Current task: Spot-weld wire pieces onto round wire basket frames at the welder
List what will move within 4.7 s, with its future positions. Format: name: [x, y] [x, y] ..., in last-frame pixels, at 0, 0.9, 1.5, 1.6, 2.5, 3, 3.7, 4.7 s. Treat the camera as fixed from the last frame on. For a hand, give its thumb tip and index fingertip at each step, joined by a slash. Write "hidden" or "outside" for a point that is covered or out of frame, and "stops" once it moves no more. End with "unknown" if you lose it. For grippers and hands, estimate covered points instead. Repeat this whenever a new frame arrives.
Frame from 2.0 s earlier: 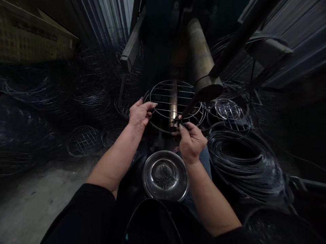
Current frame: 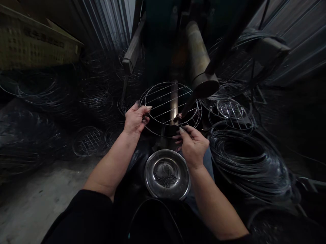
left hand: [152, 108]/[143, 102] [153, 103]/[144, 99] [152, 102]/[145, 102] [153, 101]/[145, 102] [152, 100]/[144, 98] [149, 106]/[141, 102] [153, 106]/[144, 99] [154, 103]/[144, 97]
right hand: [181, 128]/[180, 127] [180, 125]/[179, 124] [180, 125]/[179, 124] [180, 125]/[180, 124] [167, 184]/[163, 185] [176, 127]/[173, 126] [181, 127]/[182, 125] [182, 123]/[181, 123]

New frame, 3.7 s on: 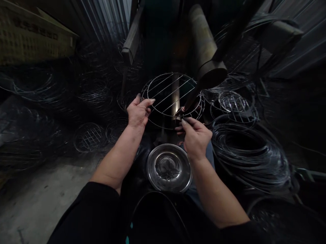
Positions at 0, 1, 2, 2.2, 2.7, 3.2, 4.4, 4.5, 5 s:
round wire basket frame: [172, 99] [175, 98] [173, 100] [173, 101] [163, 105] [164, 104] [172, 101] stops
short wire piece: hidden hidden hidden hidden [173, 141] [175, 122] [182, 120] stops
right hand: [183, 120]/[184, 118] [185, 116]/[183, 116] [174, 148]/[170, 143] [167, 177]/[163, 176] [175, 146]/[170, 142] [175, 123]/[174, 120] [184, 122]/[183, 121] stops

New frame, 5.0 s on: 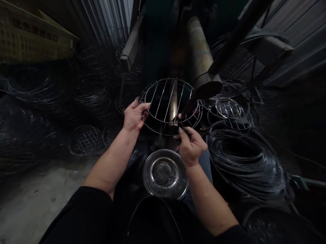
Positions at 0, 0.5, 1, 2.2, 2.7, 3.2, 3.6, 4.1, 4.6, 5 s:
right hand: [181, 130]/[182, 127] [182, 125]/[179, 123] [181, 123]/[179, 123] [181, 130]/[178, 128] [181, 127]/[180, 126] [181, 124]/[181, 123] [183, 122]/[182, 122] [183, 120]/[182, 119] [181, 128]/[180, 125] [182, 128]/[179, 126]

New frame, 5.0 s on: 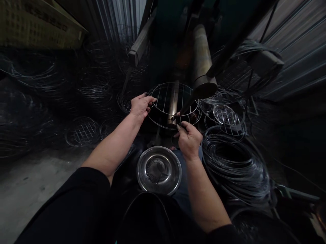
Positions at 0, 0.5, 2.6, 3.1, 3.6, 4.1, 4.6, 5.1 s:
round wire basket frame: [174, 105] [173, 105] hidden hidden [171, 112] [170, 111] [169, 108] [170, 105]
short wire piece: hidden hidden hidden hidden hidden [185, 164] [176, 125] [176, 125]

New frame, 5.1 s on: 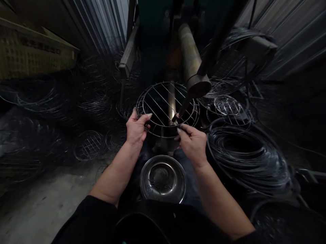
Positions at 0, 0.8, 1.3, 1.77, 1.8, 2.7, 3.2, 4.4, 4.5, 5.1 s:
short wire piece: hidden hidden hidden hidden hidden [182, 144] [178, 128] [175, 125] stops
left hand: [152, 114]/[137, 105] [152, 108]/[139, 101] [153, 107]/[144, 100] [147, 99]/[142, 98] [147, 100]/[142, 97] [153, 111]/[142, 104] [153, 111]/[144, 105] [153, 106]/[142, 101] stops
right hand: [178, 129]/[175, 126] [179, 124]/[179, 124] [179, 122]/[177, 122] [161, 172]/[160, 171] [159, 181]/[158, 180] [182, 147]/[179, 144] [180, 128]/[179, 125] [177, 125]/[177, 123] stops

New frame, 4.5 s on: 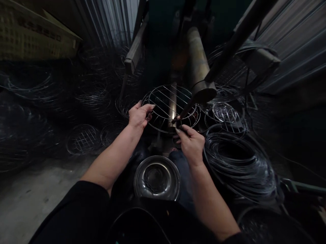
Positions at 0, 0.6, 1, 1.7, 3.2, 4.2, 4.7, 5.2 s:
round wire basket frame: [171, 108] [171, 108] [171, 108] [172, 108] [173, 108] [178, 138] [172, 145] [170, 139]
shiny steel bowl: [157, 179] [157, 179] [157, 179] [157, 179] [168, 185] [316, 240] [271, 235] hidden
left hand: [154, 105]/[145, 99] [154, 105]/[144, 98] [155, 104]/[146, 98] [155, 104]/[145, 97] [154, 103]/[147, 96] [161, 133]/[158, 115] [156, 148]/[153, 122] [152, 139]/[154, 116]
right hand: [177, 129]/[178, 125] [176, 129]/[177, 127] [176, 129]/[177, 127] [176, 129]/[177, 126] [184, 168]/[179, 163] outside outside unknown

